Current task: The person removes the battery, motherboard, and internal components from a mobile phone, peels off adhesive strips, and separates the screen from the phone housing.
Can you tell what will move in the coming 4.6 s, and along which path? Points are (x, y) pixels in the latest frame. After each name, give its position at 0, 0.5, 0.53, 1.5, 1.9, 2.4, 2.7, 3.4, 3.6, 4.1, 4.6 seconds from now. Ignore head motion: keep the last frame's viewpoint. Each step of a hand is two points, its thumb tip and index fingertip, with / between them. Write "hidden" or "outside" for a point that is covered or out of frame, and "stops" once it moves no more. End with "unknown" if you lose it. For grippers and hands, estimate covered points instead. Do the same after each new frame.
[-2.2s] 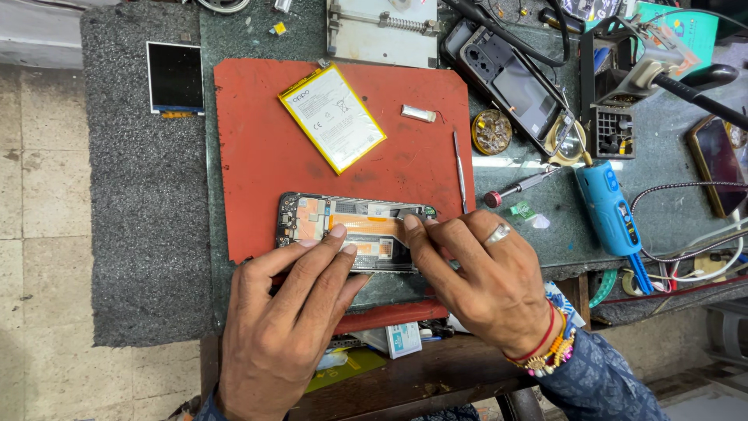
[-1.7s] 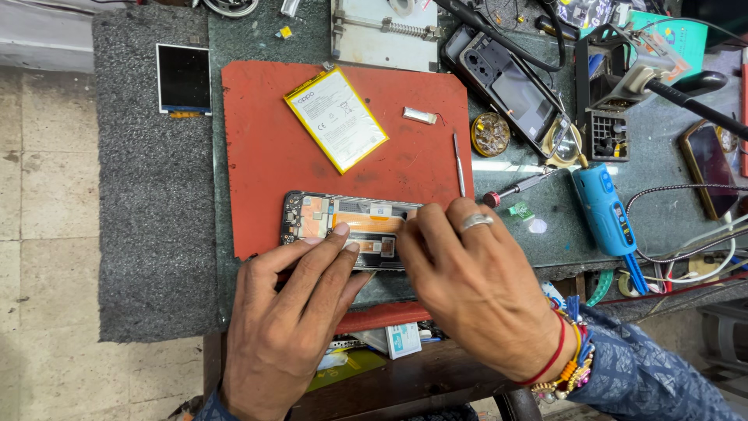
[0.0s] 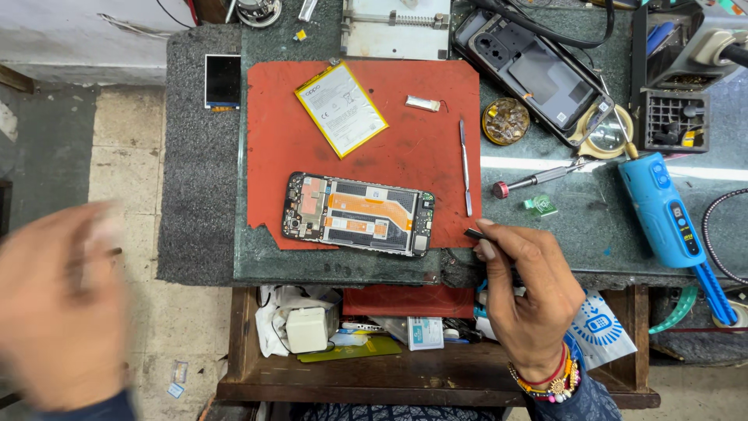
opened phone chassis with orange flex cable: (358, 215) (373, 226) (376, 228) (379, 249) (386, 253) (384, 246) (383, 246) (385, 244) (384, 244) (401, 240) (410, 243)
small flat metal blade: (475, 235) (480, 240) (480, 240) (477, 247) (457, 249) (403, 220) (399, 219) (422, 216) (418, 216) (449, 216) (454, 230)
right hand: (489, 239)/(488, 223) (494, 244)/(493, 229) (495, 244)/(494, 228) (494, 251)/(491, 242) (485, 264)/(474, 247) (422, 251)/(409, 228) (417, 250)/(402, 225) (446, 249)/(423, 223) (446, 255)/(422, 222) (472, 233)/(454, 209) (470, 237)/(470, 224)

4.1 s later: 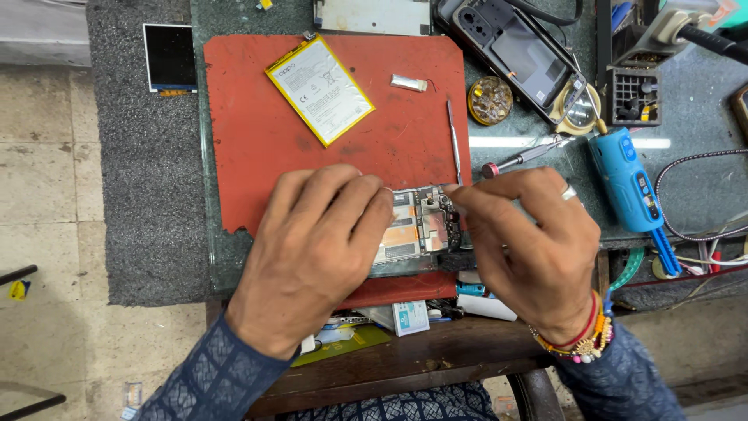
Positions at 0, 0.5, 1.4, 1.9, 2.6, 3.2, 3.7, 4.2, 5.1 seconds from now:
opened phone chassis with orange flex cable: (395, 226) (371, 223) stops
small flat metal blade: (446, 196) (452, 210) (453, 216) (455, 215) (453, 216) (454, 217) (453, 213) (446, 214) (383, 236)
left hand: (378, 223)/(376, 192) (374, 220)/(381, 195) (387, 218)/(396, 200) (381, 222)/(394, 200) (401, 226)/(398, 198) (384, 222)/(394, 202) (387, 218)/(383, 209) (113, 222)/(107, 211) (321, 238)/(324, 214)
right hand: (472, 211)/(454, 189) (468, 216)/(469, 203) (471, 223)/(471, 212) (473, 222)/(472, 211) (470, 222)/(473, 210) (470, 223)/(474, 211) (471, 222)/(473, 210) (467, 222)/(468, 208) (413, 245)/(403, 235)

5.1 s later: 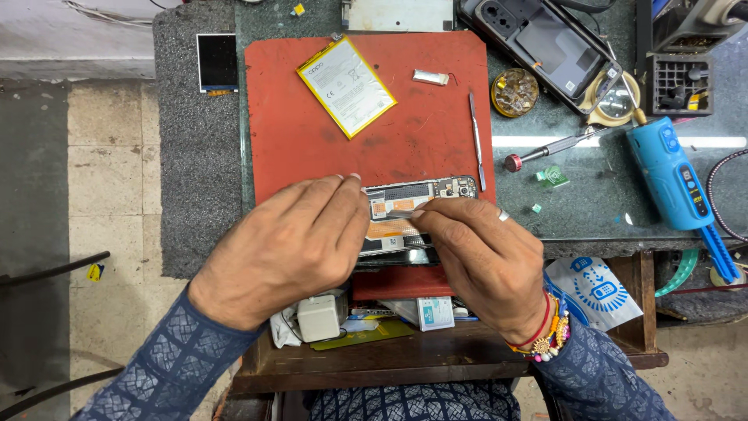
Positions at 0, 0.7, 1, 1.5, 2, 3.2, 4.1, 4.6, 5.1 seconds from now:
opened phone chassis with orange flex cable: (392, 216) (392, 216) (392, 216) (392, 216) (392, 216) (392, 216) (392, 216) (392, 216) (377, 190)
small flat metal blade: (401, 214) (382, 210) (365, 203) (352, 199) (357, 200) (539, 162) (580, 168) (509, 180) (378, 156)
left hand: (343, 215)/(346, 192) (347, 198)/(344, 182) (346, 192)/(347, 177) (329, 201)/(346, 171) (332, 195)/(347, 170) (71, 312)/(78, 317) (94, 327)/(87, 325) (355, 269)/(319, 176) (340, 227)/(332, 123)
right hand: (430, 225)/(420, 213) (416, 233)/(400, 214) (397, 228)/(381, 205) (363, 216)/(365, 208) (374, 214)/(375, 211) (563, 167)/(560, 157) (602, 179)/(596, 173) (532, 182)/(536, 164) (414, 170)/(390, 150)

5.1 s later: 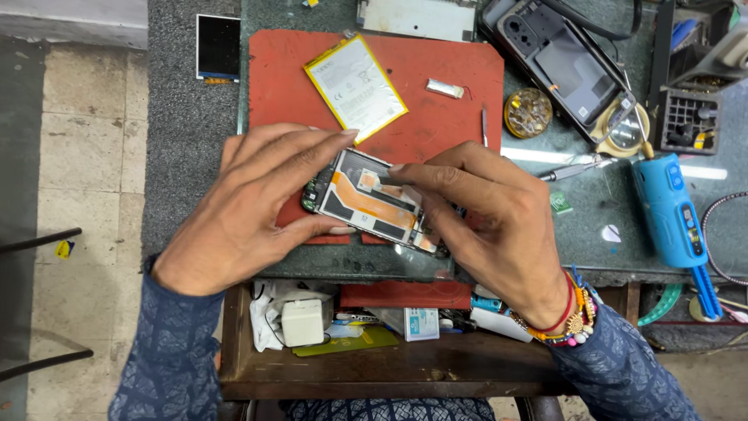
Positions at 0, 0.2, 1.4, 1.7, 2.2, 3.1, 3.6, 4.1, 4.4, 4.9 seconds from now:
small flat metal blade: (392, 180) (379, 177) (373, 178) (375, 179) (377, 177) (380, 177) (391, 180) (411, 183) (417, 186) (407, 186)
left hand: (343, 247)/(346, 139) (354, 248)/(348, 149) (351, 240)/(349, 159) stops
right hand: (427, 197)/(406, 175) (412, 190)/(393, 167) (400, 197)/(378, 174) (405, 197)/(384, 177) (407, 191)/(386, 173) (406, 194)/(385, 174) (424, 201)/(397, 178) (441, 208)/(416, 184) (450, 211)/(428, 188) (448, 211)/(414, 190)

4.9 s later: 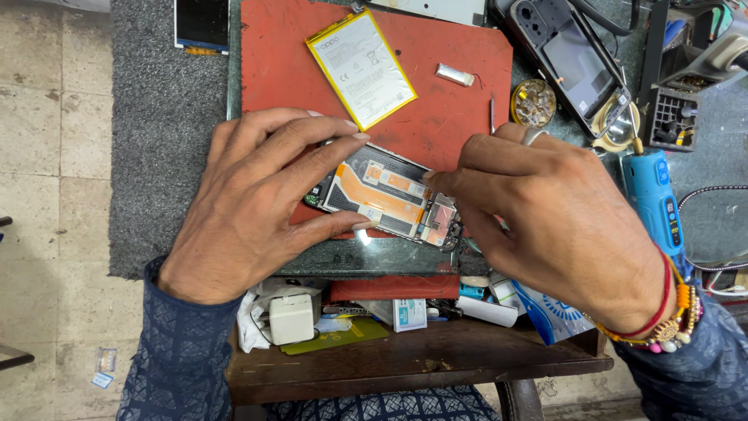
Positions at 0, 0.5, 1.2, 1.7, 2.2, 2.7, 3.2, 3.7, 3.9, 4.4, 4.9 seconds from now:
opened phone chassis with orange flex cable: (382, 191) (377, 193) (375, 192) (376, 191) (381, 192) (380, 192) (380, 190) (393, 193) (400, 200) (418, 164) (442, 200)
small flat metal blade: (425, 181) (372, 174) (373, 179) (386, 187) (409, 192) (420, 197) (420, 197) (523, 154) (478, 124) (488, 124) (488, 124)
left hand: (357, 237)/(362, 147) (358, 238)/(361, 146) (359, 240)/(362, 150) (356, 239)/(361, 148) (357, 238)/(362, 148) (357, 237)/(363, 148) (360, 234)/(359, 148) (376, 248)/(373, 148) (394, 257)/(404, 161) (438, 215)/(388, 153) (396, 154)/(437, 91)
right hand: (469, 209)/(434, 186) (407, 200)/(376, 173) (401, 208)/(375, 182) (415, 216)/(389, 188) (447, 225)/(419, 201) (462, 231)/(429, 201) (463, 236)/(425, 205) (558, 164)/(535, 142) (539, 153)/(511, 120) (467, 204)/(528, 169) (434, 211)/(468, 180)

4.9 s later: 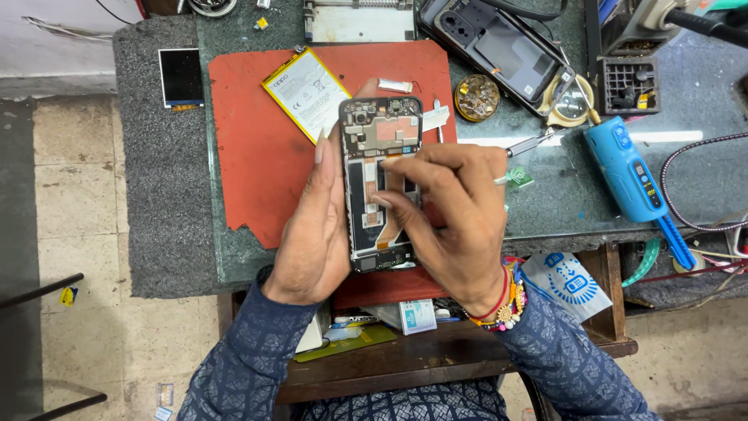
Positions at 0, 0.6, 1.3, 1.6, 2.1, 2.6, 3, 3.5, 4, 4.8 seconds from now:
opened phone chassis with orange flex cable: (381, 184) (375, 193) (363, 198) (351, 193) (358, 201) (351, 193) (345, 191) (346, 197) (348, 195) (357, 200)
clear adhesive strip: hidden (369, 194) (358, 235) (360, 242) (371, 236) hidden hidden hidden hidden hidden
left hand: (322, 148)/(364, 96) (328, 160)/(369, 112) (314, 173)/(354, 110) (285, 171)/(333, 103) (297, 177)/(357, 112) (293, 156)/(360, 117) (284, 154)/(353, 122) (281, 160)/(354, 121) (291, 169)/(345, 132) (305, 173)/(354, 132)
right hand: (382, 195)/(394, 161) (377, 199)/(371, 181) (371, 219)/(366, 206) (383, 254)/(373, 250) (405, 230)/(407, 229) (553, 273)/(542, 274) outside/(636, 399) (501, 298)/(496, 271) (352, 200)/(340, 168) (358, 196)/(365, 179)

